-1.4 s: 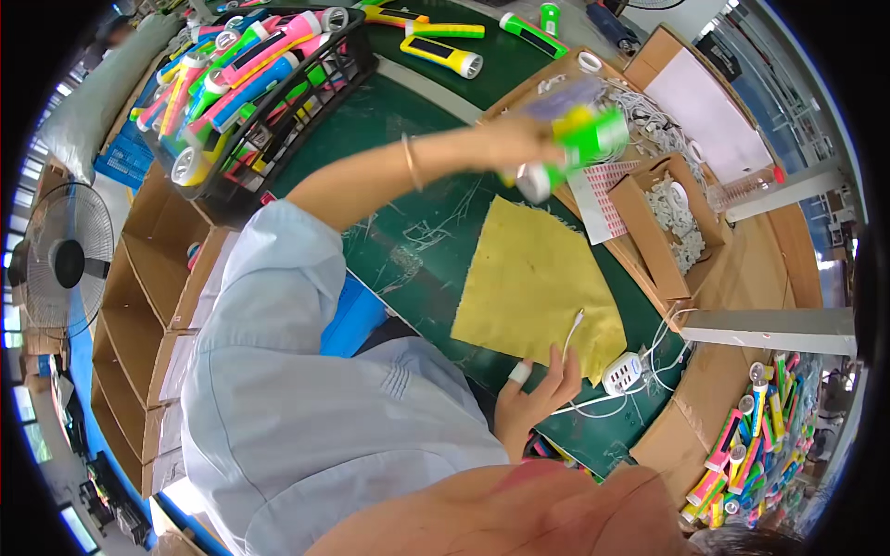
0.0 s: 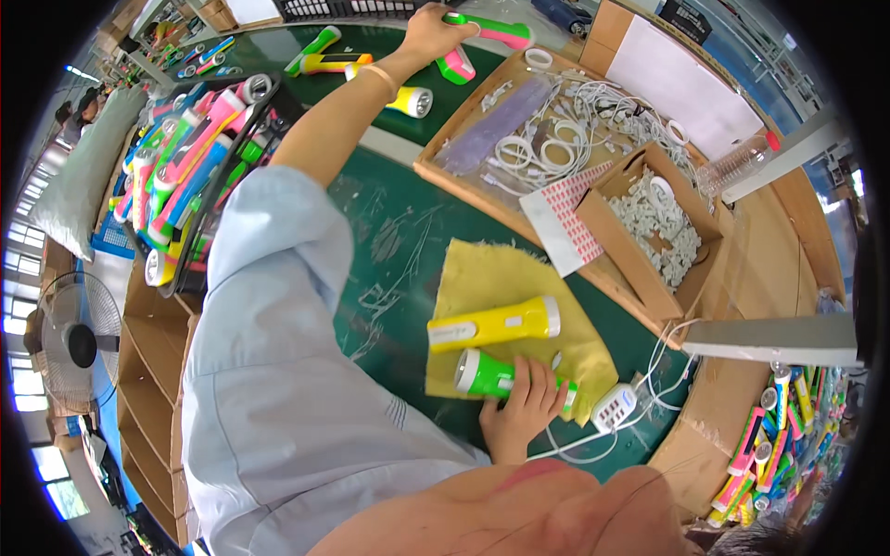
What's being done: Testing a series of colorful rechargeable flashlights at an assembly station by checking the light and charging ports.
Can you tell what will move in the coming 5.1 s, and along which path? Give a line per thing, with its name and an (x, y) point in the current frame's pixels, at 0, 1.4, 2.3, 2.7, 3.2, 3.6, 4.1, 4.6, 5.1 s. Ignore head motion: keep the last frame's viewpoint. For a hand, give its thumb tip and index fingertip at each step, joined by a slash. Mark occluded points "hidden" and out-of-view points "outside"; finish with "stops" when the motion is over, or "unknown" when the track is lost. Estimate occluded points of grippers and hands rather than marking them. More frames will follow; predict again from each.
green and yellow flashlight: (512, 381) (500, 336) (556, 249) (549, 319) (512, 325) (492, 435) (514, 357) (521, 360) (535, 340)
green and pink flashlight: (489, 28) (460, 293) stops
pink flashlight: (453, 60) (403, 273) stops
white USB charging cable: (556, 361) (539, 386) (556, 426) (501, 437) (439, 504) (524, 474) (497, 467) (486, 464) (498, 441)
left hand: (477, 32)/(448, 15) (494, 406)/(505, 381) (523, 312)/(508, 266) (534, 381)/(550, 367) (468, 339)/(525, 361) (461, 479)/(487, 463) (490, 450)/(490, 388) (496, 437)/(509, 381) (514, 416)/(511, 364)
right hand: (503, 393)/(521, 359) (536, 423)/(540, 414) (565, 419)/(563, 404) (528, 426)/(522, 418) (456, 479)/(446, 475) (468, 435)/(492, 415) (509, 450)/(503, 449) (507, 447)/(508, 453) (517, 412)/(522, 417)

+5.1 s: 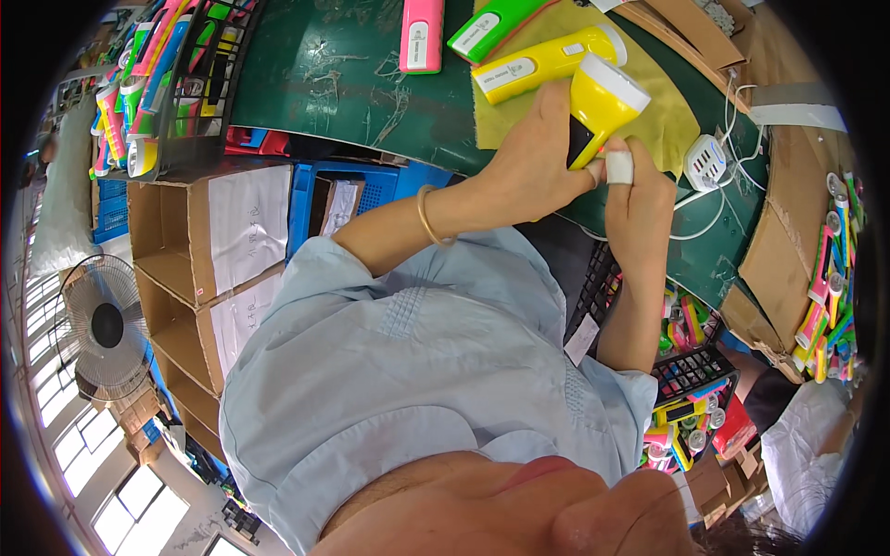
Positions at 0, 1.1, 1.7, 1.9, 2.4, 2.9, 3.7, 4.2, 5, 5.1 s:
green and yellow flashlight: (587, 128) (807, 216) stops
blue and yellow flashlight: hidden outside (629, 131) (607, 135) (586, 116) (583, 74) (567, 130) (597, 228) (578, 159) (576, 153)
white USB charging cable: (606, 156) (651, 197) (651, 197) (651, 197) (648, 224) (652, 200) (559, 228) (678, 212) (614, 218) (616, 219)
left hand: (601, 166)/(580, 93) outside (571, 151)/(582, 189) (572, 144)/(586, 110) (618, 66)/(619, 89) (617, 80)/(566, 6) (587, 70)/(607, 89) (571, 267)/(628, 196) (583, 213)/(568, 115) (583, 208)/(571, 115)
right hand: (605, 153)/(612, 163) (740, 198)/(750, 183) (606, 129)/(617, 112) (584, 159)/(591, 150) (639, 221)/(661, 188) (651, 197)/(644, 180) (577, 221)/(578, 202) (544, 232)/(569, 205) (611, 220)/(601, 227) (615, 220)/(602, 230)

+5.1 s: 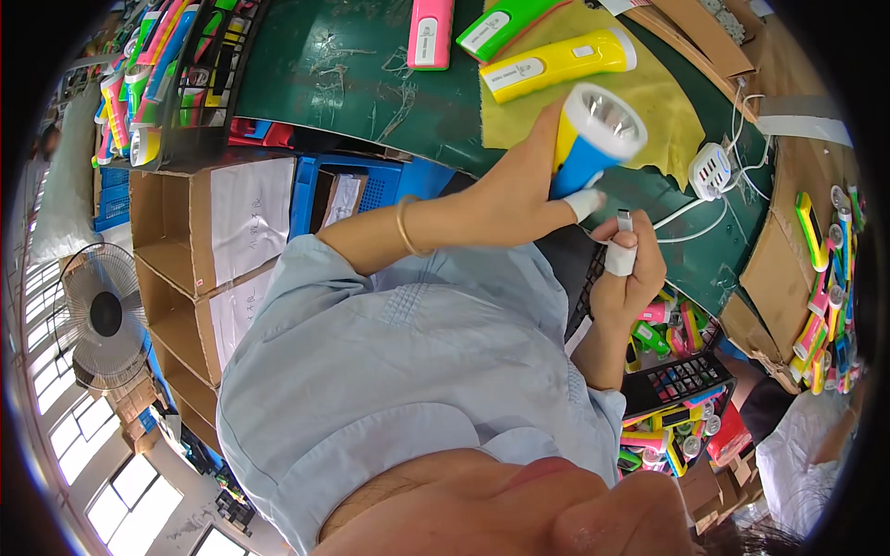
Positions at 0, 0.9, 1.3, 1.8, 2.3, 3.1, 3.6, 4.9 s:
blue and yellow flashlight: (584, 153) (555, 136) (595, 194) (578, 232) (577, 223) (575, 211) (593, 222) (595, 212)
white USB charging cable: (624, 222) (623, 211) (676, 113) (666, 131) (630, 121) (648, 121) (675, 151) (711, 191)
left hand: (589, 209)/(581, 114) (587, 171)/(562, 97) (593, 242)/(602, 176) (594, 272)/(616, 218) (587, 260)/(599, 203) (580, 247)/(598, 197) (595, 259)/(611, 190) (579, 261)/(626, 197)
right hand: (621, 223)/(608, 232) (632, 217)/(635, 200) (630, 158)/(627, 138) (616, 191)/(614, 169) (612, 183)/(617, 175) (613, 175)/(611, 159) (580, 212)/(624, 169) (533, 244)/(633, 168)

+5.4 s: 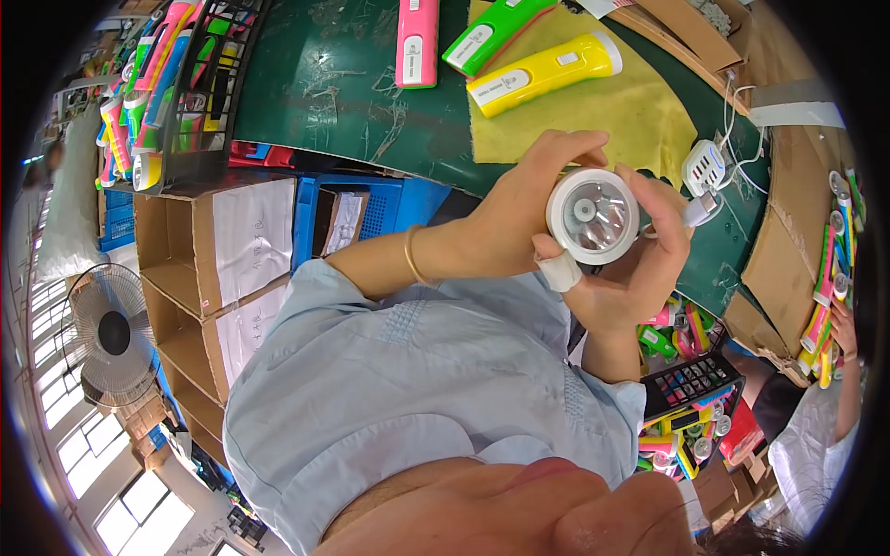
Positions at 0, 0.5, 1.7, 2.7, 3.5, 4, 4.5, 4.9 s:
blue and yellow flashlight: (591, 215) (590, 222) (599, 215) (595, 216) (606, 227) (608, 224) (618, 229) (612, 222)
white USB charging cable: (699, 208) (607, 136) (702, 200) (694, 196) (702, 185) (710, 202) (699, 177) (696, 176)
left hand: (598, 242)/(603, 148) (568, 269)/(608, 215) (583, 237)/(614, 224) (592, 261)/(616, 203) (601, 267)/(625, 190) (610, 268)/(636, 186) (614, 265)/(644, 186) (602, 267)/(640, 216)
right hand: (532, 237)/(642, 177) (549, 246)/(602, 164) (542, 250)/(651, 177) (562, 266)/(649, 177) (565, 275)/(648, 186) (572, 269)/(669, 184) (585, 272)/(658, 179) (584, 261)/(658, 176)

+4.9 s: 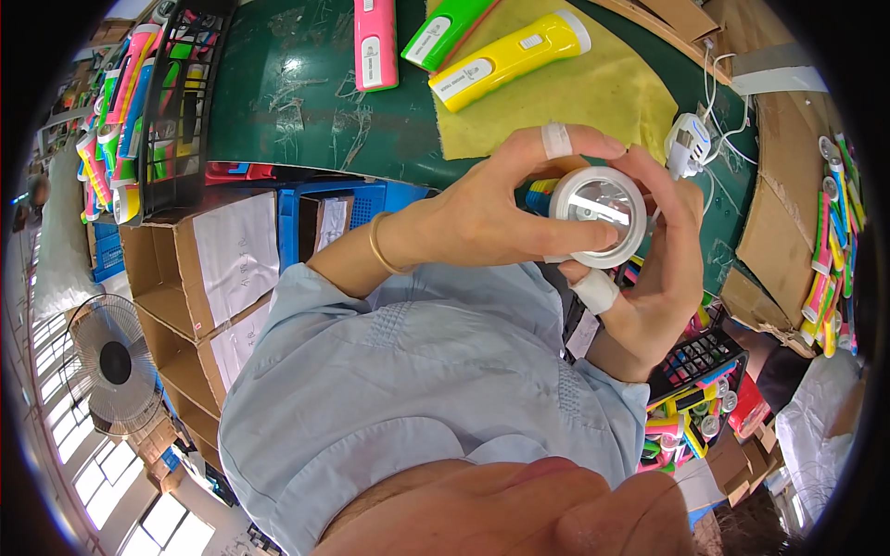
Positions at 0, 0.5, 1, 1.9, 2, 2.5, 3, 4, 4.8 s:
white USB charging cable: (679, 156) (679, 160) (692, 185) (681, 173) (680, 172) (678, 172) (665, 154) (622, 143) (662, 153)
left hand: (584, 261)/(620, 204) (590, 271)/(631, 178) (592, 256)/(611, 180) (581, 229)/(608, 242) (583, 229)/(607, 240) (582, 264)/(618, 180) (564, 251)/(607, 232) (580, 269)/(622, 194) (592, 278)/(609, 171)
right hand: (562, 257)/(636, 160) (578, 271)/(634, 169) (557, 262)/(644, 185) (566, 241)/(645, 180) (566, 239)/(645, 179) (546, 261)/(639, 177) (556, 246)/(631, 164) (556, 291)/(610, 161) (541, 248)/(632, 177)

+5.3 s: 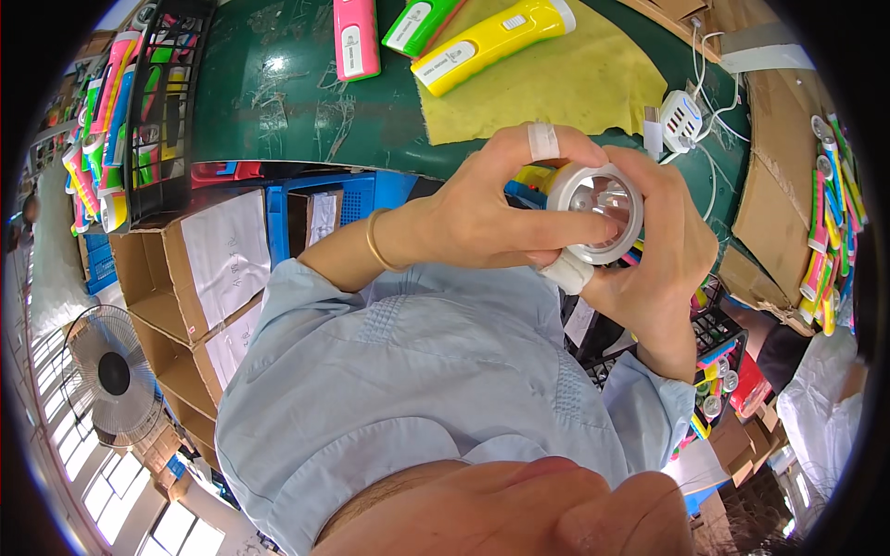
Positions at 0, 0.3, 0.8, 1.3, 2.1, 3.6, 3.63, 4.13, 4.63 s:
white USB charging cable: (652, 133) (650, 130) (635, 123) (644, 107) (646, 116) (648, 111) (646, 116) (657, 127) (647, 122)
left hand: (552, 252)/(603, 235) (555, 240)/(601, 224) (570, 231)/(603, 224) (576, 225)/(610, 217) (567, 243)/(611, 216) (594, 233)/(609, 142) (595, 227)/(610, 134) (569, 235)/(598, 230) (565, 238)/(623, 155)
right hand: (546, 235)/(618, 157) (546, 229)/(615, 153) (553, 246)/(618, 149) (567, 224)/(610, 156) (551, 243)/(614, 145) (535, 206)/(613, 149) (534, 207)/(613, 149) (552, 208)/(618, 155) (542, 222)/(618, 150)

